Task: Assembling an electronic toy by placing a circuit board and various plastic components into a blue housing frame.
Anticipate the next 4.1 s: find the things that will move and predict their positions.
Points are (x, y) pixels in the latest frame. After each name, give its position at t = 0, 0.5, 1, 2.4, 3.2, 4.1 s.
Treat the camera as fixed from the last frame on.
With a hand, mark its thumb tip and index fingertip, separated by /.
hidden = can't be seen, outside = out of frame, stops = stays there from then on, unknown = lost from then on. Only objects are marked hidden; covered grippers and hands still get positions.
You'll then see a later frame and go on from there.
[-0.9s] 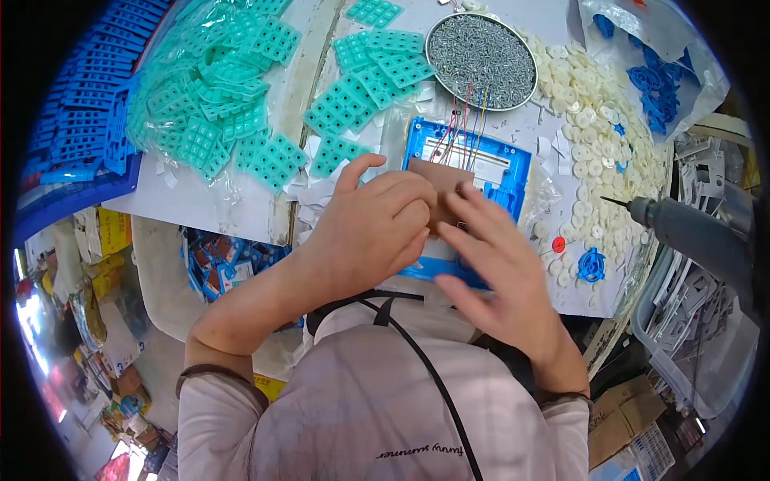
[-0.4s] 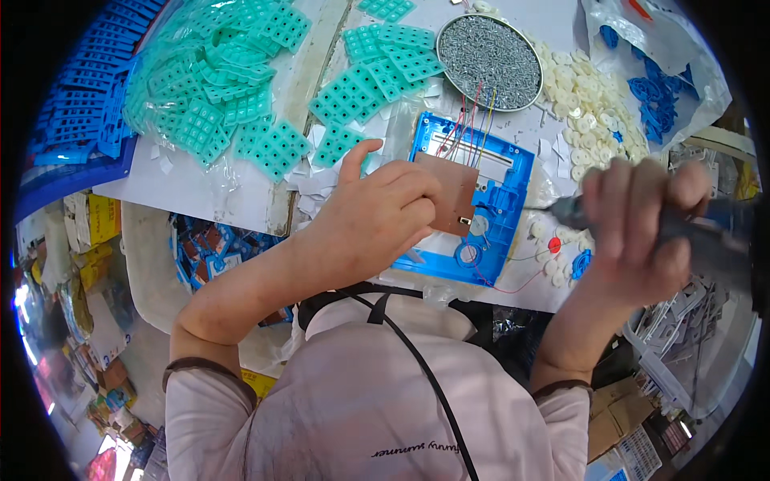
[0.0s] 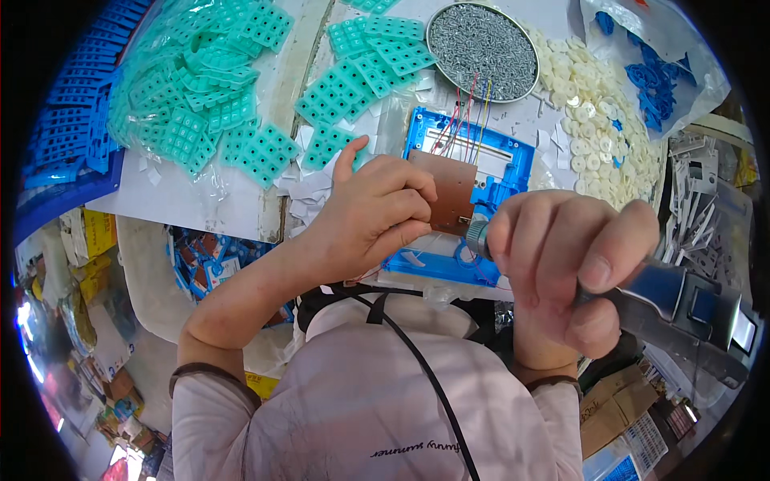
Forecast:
gray electric screwdriver: (620, 292) (584, 262) (599, 257) (602, 261) (576, 290) (637, 351)
left hand: (416, 226)/(414, 223) (416, 230)/(413, 223) (418, 232)/(410, 222) (414, 233)/(407, 224) (408, 222)/(399, 221) (435, 253)/(428, 252)
right hand: (589, 347)/(604, 270) (497, 291)/(500, 210) (511, 275)/(527, 204) (540, 270)/(545, 196) (475, 312)/(507, 249) (617, 444)/(640, 371)

